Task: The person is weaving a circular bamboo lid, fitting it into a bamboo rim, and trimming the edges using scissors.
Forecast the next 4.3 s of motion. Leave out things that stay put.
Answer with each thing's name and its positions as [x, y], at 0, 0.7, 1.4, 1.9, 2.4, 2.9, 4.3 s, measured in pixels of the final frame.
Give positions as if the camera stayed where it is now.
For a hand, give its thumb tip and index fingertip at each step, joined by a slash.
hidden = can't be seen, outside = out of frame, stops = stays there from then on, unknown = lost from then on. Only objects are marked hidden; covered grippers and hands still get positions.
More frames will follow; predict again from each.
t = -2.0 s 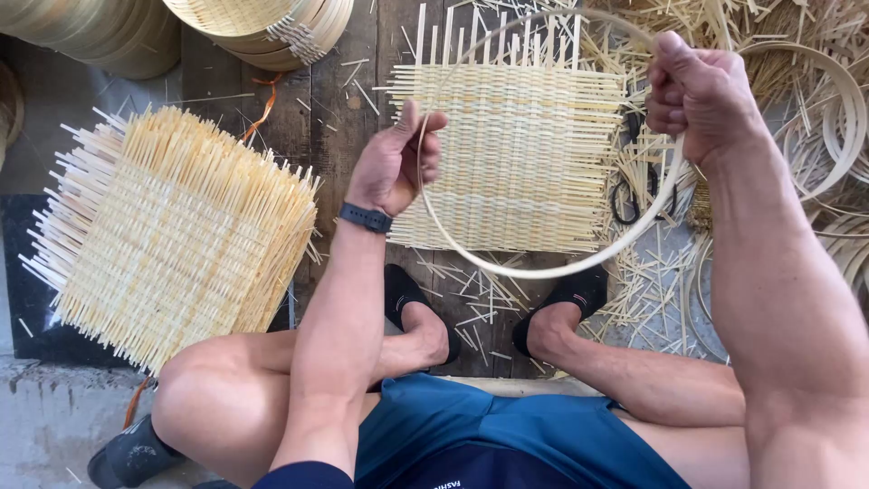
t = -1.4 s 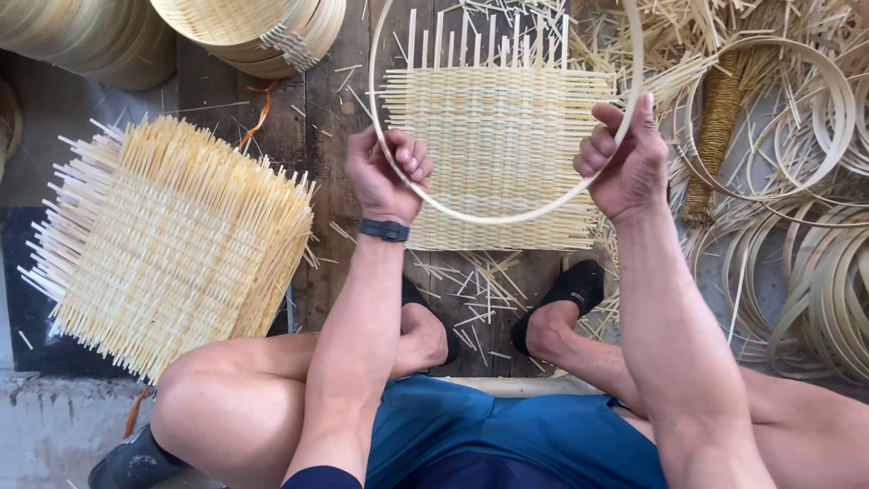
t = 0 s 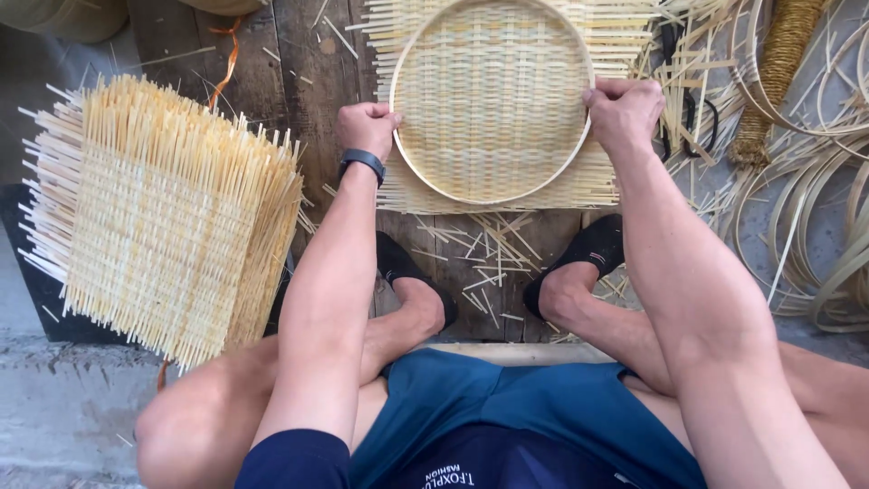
bamboo rim hoop: [492, 99] [490, 109] [504, 105] [496, 111] [493, 117] [496, 128] [456, 116]
woven bamboo mat: [492, 99] [492, 99] [502, 61] [502, 40] [500, 59] [507, 85] [460, 108]
left hand: [396, 119]/[389, 110] [398, 130]/[393, 122] [488, 10]/[482, 6] [494, 14]/[489, 14] [485, 7]/[471, 38] [484, 11]/[471, 49] [320, 71]/[337, 83]
right hand: [587, 92]/[595, 82] [586, 103]/[592, 91] [464, 201]/[465, 140] [514, 22]/[513, 18] [571, 15]/[564, 57] [563, 30]/[559, 72] [648, 68]/[671, 71]

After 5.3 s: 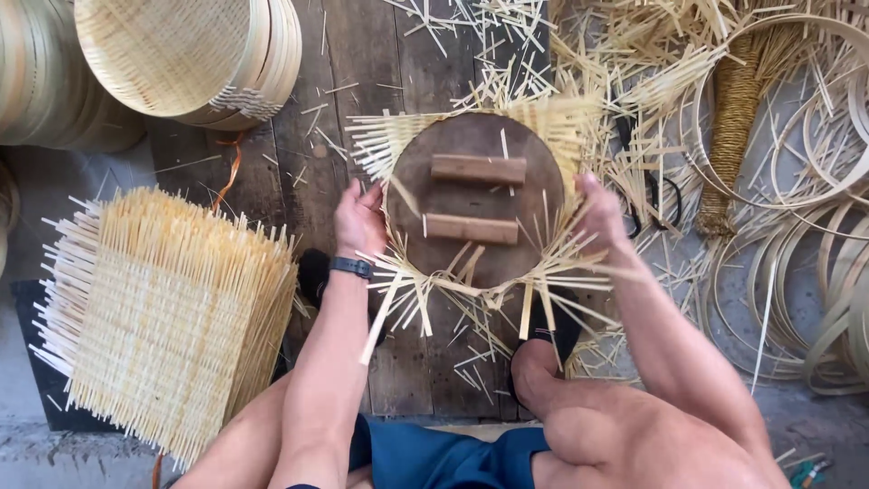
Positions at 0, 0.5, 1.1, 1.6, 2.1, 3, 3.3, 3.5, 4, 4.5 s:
bamboo rim hoop: [475, 200] [466, 205] [441, 186] [442, 198] [457, 193] [478, 199] [478, 203] [477, 208] [473, 213] [469, 215]
woven bamboo mat: [475, 200] [466, 205] [441, 186] [442, 198] [457, 193] [478, 199] [478, 203] [477, 208] [473, 213] [469, 215]
round wooden mold with two cleats: [475, 200] [466, 205] [441, 186] [442, 198] [457, 193] [478, 199] [478, 203] [477, 208] [473, 213] [469, 215]
black scissors: [638, 174] [634, 179] [634, 213] [533, 203] [596, 264] [606, 177] [579, 169] [600, 180] [585, 176] [579, 183]
left hand: [353, 181]/[388, 178] [523, 247]/[488, 163] [472, 221]/[436, 162] [475, 227]/[419, 156] [498, 205]/[436, 143] [511, 225]/[456, 158] [506, 227]/[453, 157] [495, 245]/[474, 161] [473, 263]/[490, 174] [459, 270]/[501, 192]
right hand: [591, 176]/[572, 184] [631, 224]/[660, 199] [604, 255]/[614, 265] [520, 228]/[540, 232] [585, 283]/[614, 285] [620, 193]/[642, 198] [592, 185]/[618, 179] [613, 192]/[641, 193] [601, 183]/[622, 180] [591, 205]/[612, 205]

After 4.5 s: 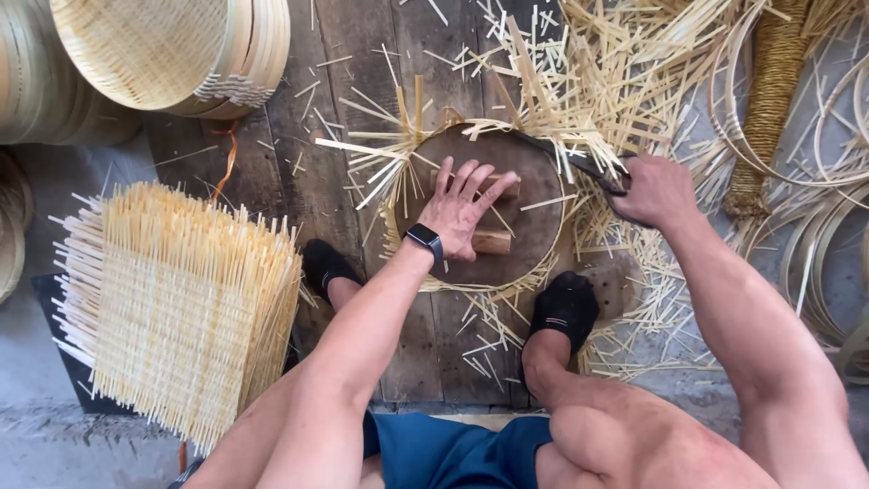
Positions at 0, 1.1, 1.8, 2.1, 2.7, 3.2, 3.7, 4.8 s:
black scissors: [597, 168] [619, 214] [582, 156] [605, 168] [593, 173] [598, 169] [579, 167] [584, 165]
left hand: [469, 262]/[511, 181] [482, 265]/[501, 234] [494, 265]/[488, 256] [489, 259]/[472, 255] [516, 247]/[480, 179] [502, 260]/[496, 187] [503, 261]/[517, 196] [485, 262]/[515, 216]
right hand: [610, 192]/[634, 191] [622, 243]/[653, 234] [594, 180]/[629, 164] [629, 180]/[648, 184] [611, 181]/[638, 171] [614, 178]/[639, 175] [603, 196]/[628, 177] [607, 186]/[638, 174]

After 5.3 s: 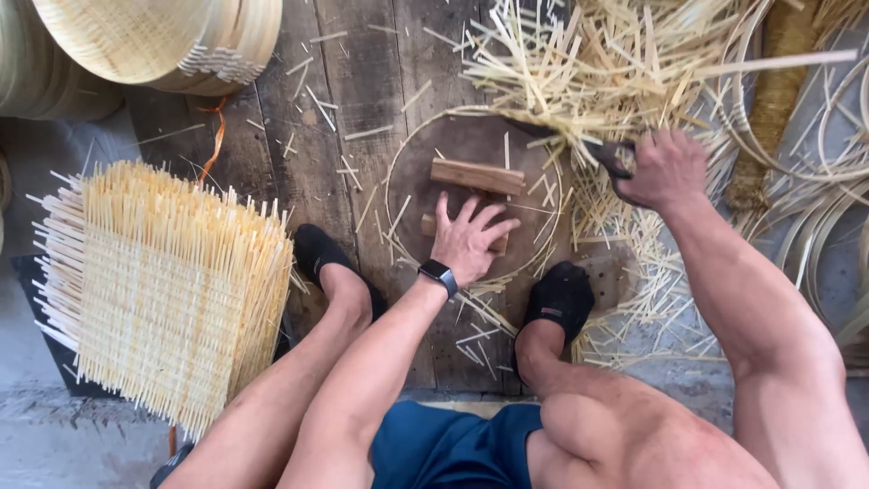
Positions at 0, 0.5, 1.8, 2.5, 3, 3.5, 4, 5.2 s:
black scissors: [604, 153] [601, 157] [657, 146] stops
left hand: [489, 255]/[515, 225] [472, 263]/[502, 251] [456, 231]/[452, 234] [349, 95]/[351, 100] [494, 126]/[486, 120] [496, 123]/[487, 120] [394, 174]/[385, 166] [452, 256]/[457, 250]
right hand: [621, 172]/[648, 155] [618, 175]/[652, 167] [599, 199]/[616, 183] [552, 207]/[568, 202] [549, 210]/[559, 208] [545, 202]/[555, 200] [534, 235]/[547, 245] [532, 251]/[537, 249]

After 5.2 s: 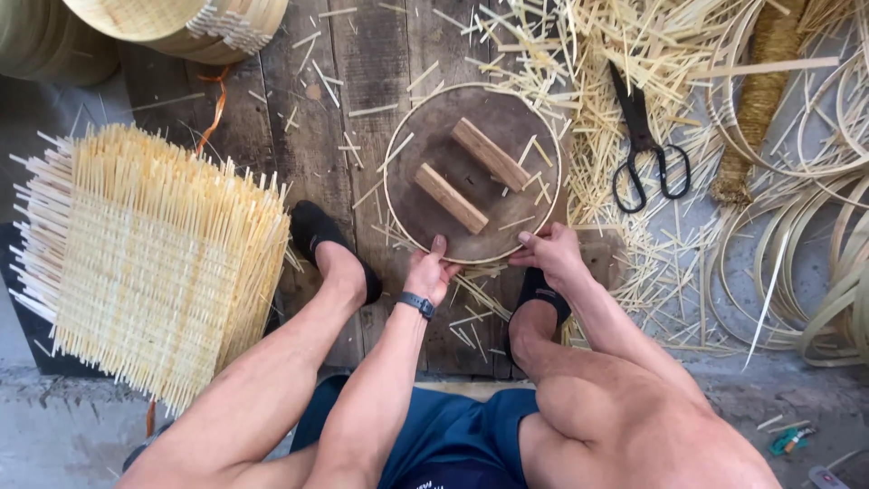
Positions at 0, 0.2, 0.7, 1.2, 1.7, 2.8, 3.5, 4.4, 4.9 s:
bamboo rim hoop: [472, 174] [468, 168] [536, 80] [540, 95] [535, 99] [404, 96] [449, 109] outside outside
woven bamboo mat: hidden hidden hidden hidden hidden [402, 95] [447, 109] outside outside
round wooden mold with two cleats: [472, 174] [468, 168] [543, 93] [543, 105] [545, 106] [501, 163] [484, 153] stops
left hand: [441, 238]/[445, 234] [428, 229]/[431, 229] [483, 99]/[477, 81] [489, 79]/[489, 56] [524, 81]/[517, 61] [292, 31]/[306, 56] [501, 217]/[509, 188] [197, 20]/outside [234, 109]/[129, 55]
right hand: [521, 233]/[525, 232] [516, 228]/[522, 231] [508, 126]/[509, 111] [512, 136]/[520, 103] [513, 125]/[514, 104] [530, 232]/[519, 206] [534, 254]/[526, 247] [536, 251]/[528, 247] [542, 250]/[535, 246]

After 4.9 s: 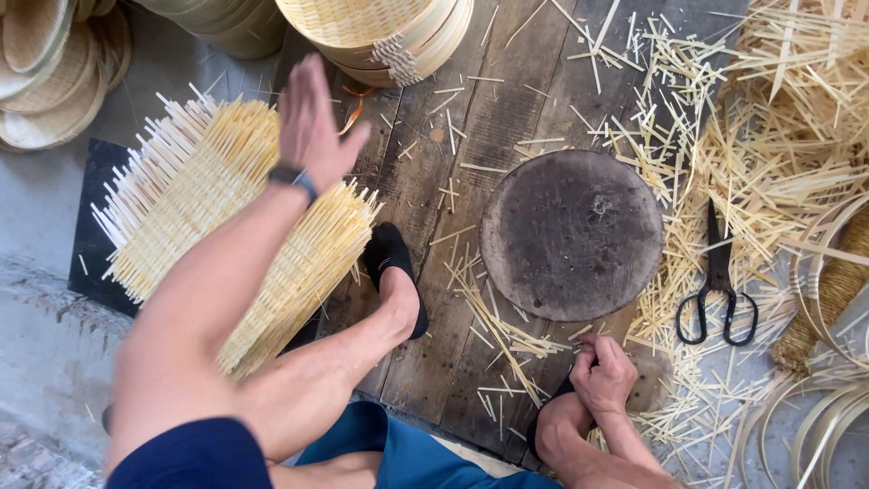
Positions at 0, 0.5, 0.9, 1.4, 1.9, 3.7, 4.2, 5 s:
woven bamboo mat: [224, 231] [223, 249] [197, 203] [584, 241] [578, 230] [591, 242] stops
bamboo rim hoop: hidden hidden hidden hidden hidden [691, 338] [715, 427] [699, 387]
left hand: [364, 127]/[306, 57] [298, 299]/[255, 229] [180, 212]/[174, 204] [558, 345]/[589, 322] [477, 204]/[461, 191] [585, 216]/[596, 244] [588, 241]/[595, 323] [597, 233]/[591, 271]
right hand: [589, 345]/[584, 339] [587, 347]/[582, 341] [589, 347]/[584, 340] [736, 282]/[666, 274] [652, 271]/[656, 255] [709, 284]/[803, 180] [588, 312]/[667, 310] [667, 239]/[748, 283]

